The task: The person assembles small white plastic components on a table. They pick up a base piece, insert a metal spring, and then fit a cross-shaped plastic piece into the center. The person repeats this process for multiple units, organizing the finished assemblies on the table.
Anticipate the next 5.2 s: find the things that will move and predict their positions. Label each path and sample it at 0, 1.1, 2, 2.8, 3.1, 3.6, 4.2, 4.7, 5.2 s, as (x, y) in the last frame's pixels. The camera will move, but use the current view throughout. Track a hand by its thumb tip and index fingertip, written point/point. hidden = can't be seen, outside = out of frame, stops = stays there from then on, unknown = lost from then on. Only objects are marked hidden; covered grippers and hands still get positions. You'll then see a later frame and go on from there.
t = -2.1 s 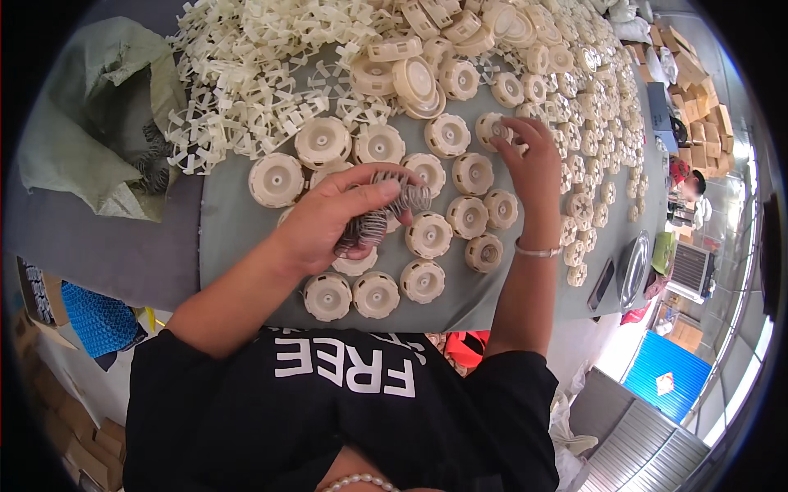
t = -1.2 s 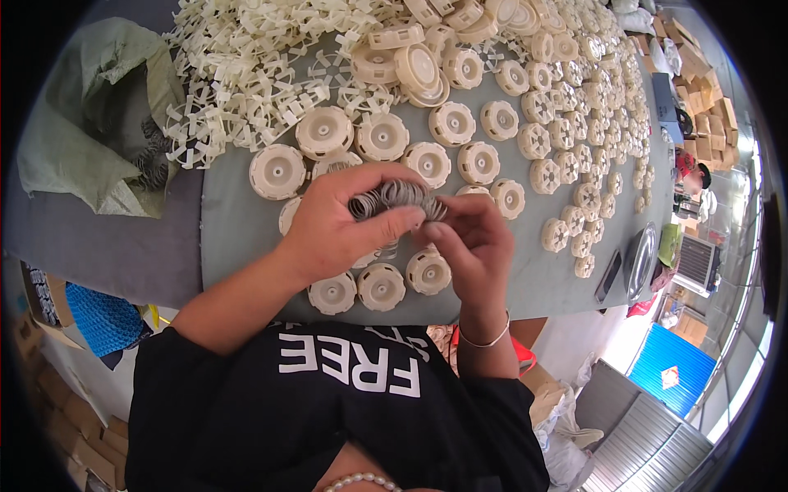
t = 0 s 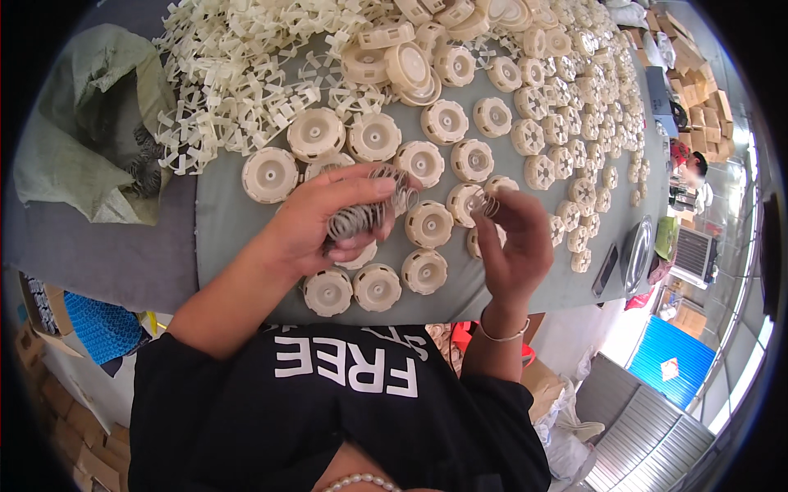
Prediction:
bunch of metal springs: (367, 209) (384, 225) (373, 222) (370, 217) (373, 220) (389, 320) (379, 353) (361, 361) (368, 345)
round white plastic base: (504, 74) (504, 74) (504, 74) (527, 76) (528, 226) (486, 278) stops
metal coil spring: hidden (424, 215) (448, 120) stops
metal coil spring: hidden hidden hidden hidden hidden hidden (411, 348) (498, 283) (489, 286)
left hand: (384, 177)/(409, 189) (401, 196)/(418, 185) (390, 189)/(413, 193) (383, 187)/(406, 190) (394, 188)/(412, 193) (413, 289)/(422, 305) (405, 325)/(405, 336) (389, 338)/(385, 359) (393, 324)/(391, 332)
right hand: (480, 216)/(496, 193) (426, 228)/(438, 204) (479, 101)/(490, 84) (514, 91)/(530, 60) (516, 235)/(542, 208) (474, 290)/(505, 268) (406, 354)/(421, 336) (495, 289)/(510, 280) (390, 347)/(404, 328)

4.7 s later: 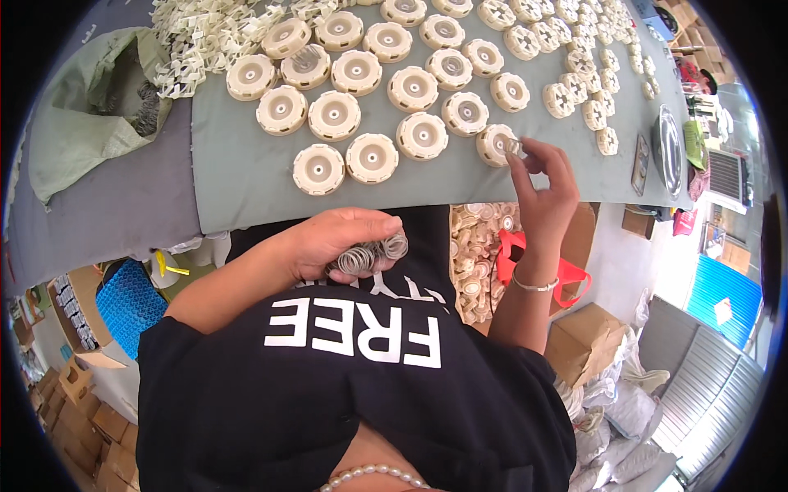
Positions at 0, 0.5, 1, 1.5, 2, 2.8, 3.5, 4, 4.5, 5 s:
bunch of metal springs: (369, 255) (374, 231) (372, 252) (372, 264) (375, 239) (349, 221) (363, 214) (359, 218) (367, 263) (354, 236)
metal coil spring: hidden (403, 211) (409, 224) (513, 130) (509, 90) stops
metal coil spring: hidden hidden hidden hidden hidden hidden (410, 211) (449, 166) (458, 144) (419, 131)
left hand: (396, 218)/(399, 252) (395, 195)/(400, 216) (393, 206)/(400, 235) (396, 231)/(391, 263) (392, 204)/(399, 229) (373, 193)/(385, 200) (389, 216)/(398, 213) (388, 209)/(403, 202) (406, 255)/(401, 277) (376, 198)/(384, 234)
right hand: (512, 159)/(524, 144) (399, 229)/(408, 198) (408, 242)/(416, 213) (514, 142)/(525, 124) (445, 195)/(441, 166) (492, 59)/(500, 43) (428, 213)/(422, 186) (465, 169)/(452, 146) (480, 151)/(468, 129) (415, 151)/(422, 125)

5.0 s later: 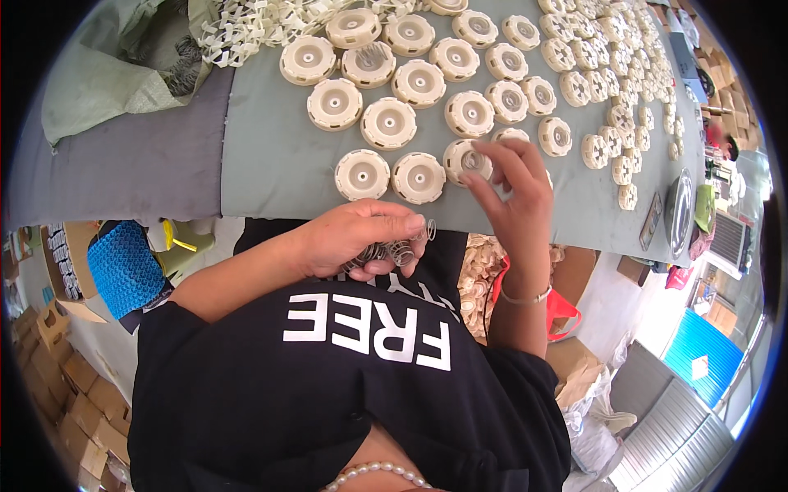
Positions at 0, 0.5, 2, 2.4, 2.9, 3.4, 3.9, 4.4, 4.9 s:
bunch of metal springs: (388, 251) (364, 253) (330, 216) (327, 207) (338, 188) (342, 212) (368, 180) (373, 173) (356, 191)
metal coil spring: hidden (442, 194) (415, 177) stops
metal coil spring: hidden hidden (421, 230) (404, 120) (385, 122) stops
left hand: (418, 218)/(416, 253) (401, 234)/(403, 249) (366, 219)/(380, 215) (345, 211)/(362, 186) (359, 191)/(361, 177) (352, 163)/(377, 186) (377, 176)/(391, 161) (378, 167)/(392, 160) (371, 155)/(389, 162)
right hand: (461, 177)/(473, 153) (430, 209)/(442, 182) (414, 241)/(427, 206) (410, 132)/(412, 112) (390, 149)/(387, 124) (483, 138)/(492, 111) (381, 210)/(393, 169) (391, 199)/(409, 149) (407, 209)/(397, 199)

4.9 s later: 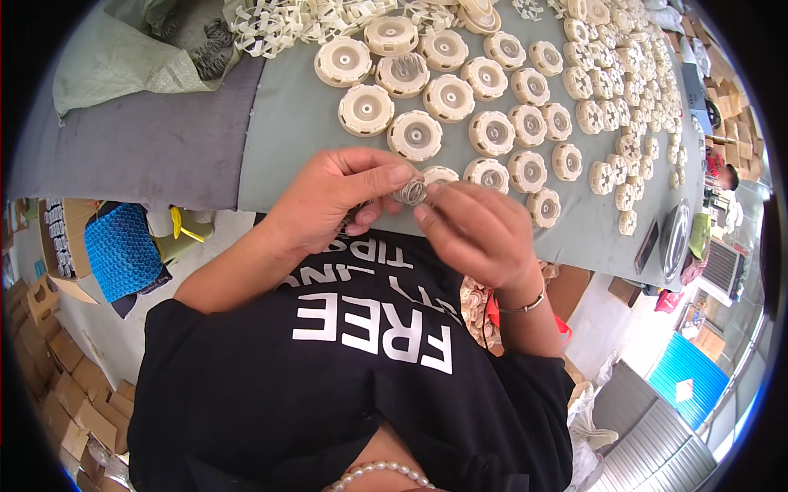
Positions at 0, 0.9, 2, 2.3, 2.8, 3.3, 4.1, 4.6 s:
bunch of metal springs: (382, 199) (380, 158) (384, 184) (394, 174) (393, 191) (369, 190) (373, 155) (340, 166)
metal coil spring: (412, 191) (503, 79) (487, 77) stops
metal coil spring: hidden hidden (411, 175) (417, 170) (445, 180) (467, 109) (450, 96) (450, 96)
metal coil spring: hidden hidden hidden hidden hidden hidden (414, 161) (447, 48)
left hand: (402, 166)/(416, 174) (398, 148)/(415, 133) (402, 144)/(413, 161) (394, 137)/(410, 141) (409, 168)/(418, 173) (398, 154)/(410, 157) (401, 149)/(403, 147) (356, 129)/(384, 124)
right hand: (430, 222)/(425, 212) (508, 89)/(515, 74) (433, 193)/(424, 176) (420, 203)/(427, 173) (443, 192)/(456, 165) (463, 127)/(469, 116) (415, 180)/(410, 140) (454, 51)/(456, 48)

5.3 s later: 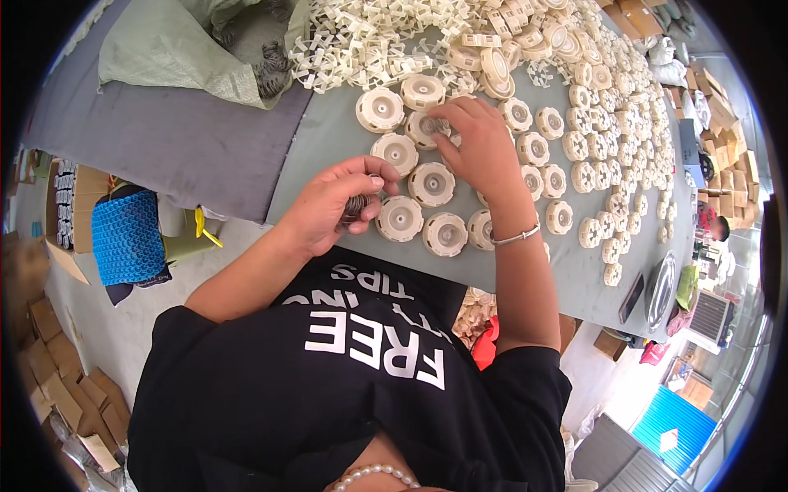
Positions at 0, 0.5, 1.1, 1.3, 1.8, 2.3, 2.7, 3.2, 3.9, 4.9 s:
bunch of metal springs: (355, 207) (375, 208) (352, 190) (353, 211) (338, 195) (373, 231) (343, 200) hidden hidden (445, 254)
round white plastic base: (380, 109) (380, 109) (380, 109) (380, 109) (380, 109) (380, 109) (380, 109) (383, 106) (353, 128) (355, 127)
round white plastic base: hidden hidden hidden hidden hidden hidden hidden (497, 72) (491, 78) (567, 269)
metal coil spring: (435, 125) (413, 185) (432, 126) stops
left hand: (378, 183)/(393, 175) (398, 166)/(411, 181) (365, 152)/(378, 176) (383, 170)/(386, 189) (353, 156)/(367, 154) (403, 193)/(411, 198) (353, 149)/(376, 170) (389, 120)/(387, 87) (354, 136)/(342, 104) (475, 237)/(477, 253)
right hand: (442, 132)/(437, 116) (422, 207)/(422, 182) (429, 138)/(432, 117) (395, 191)/(392, 177) (413, 160)/(414, 152) (394, 217)/(409, 194) (411, 235)/(414, 210) (490, 79)/(507, 61) (484, 97)/(497, 76) (571, 274)/(577, 271)

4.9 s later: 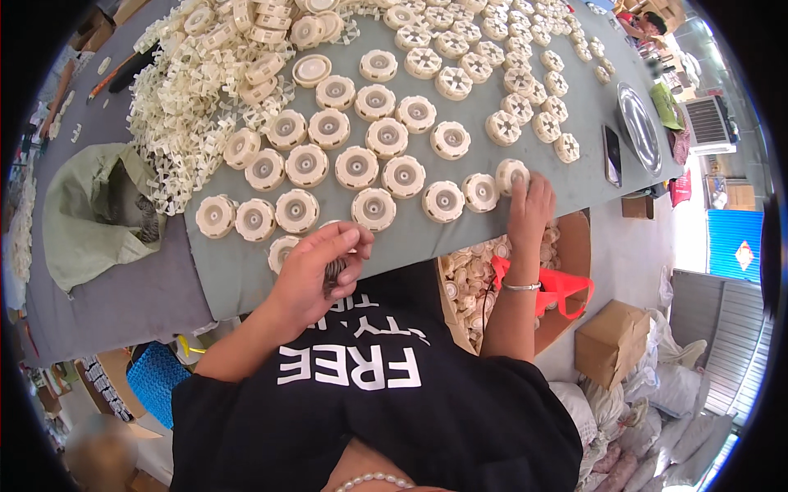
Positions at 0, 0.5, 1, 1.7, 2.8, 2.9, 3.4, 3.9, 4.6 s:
bunch of metal springs: (334, 264) (364, 239) (354, 242) (264, 279) (368, 225) (389, 233) (397, 242) (395, 247) (389, 240)
metal coil spring: hidden hidden hidden hidden hidden hidden (414, 241) (497, 205) (481, 192)
left hand: (350, 232)/(367, 241) (362, 208)/(380, 202) (348, 215)/(363, 209) (265, 257)/(275, 247) (366, 236)/(388, 208) (393, 234)/(414, 217) (404, 242)/(407, 213) (394, 250)/(409, 236) (390, 249)/(401, 227)
right hand: (518, 179)/(527, 171) (376, 270)/(379, 241) (385, 254)/(384, 246) (358, 272)/(351, 259) (510, 177)/(515, 164) (512, 178)/(517, 163) (416, 255)/(417, 232) (494, 219)/(506, 195) (484, 203)/(486, 181)

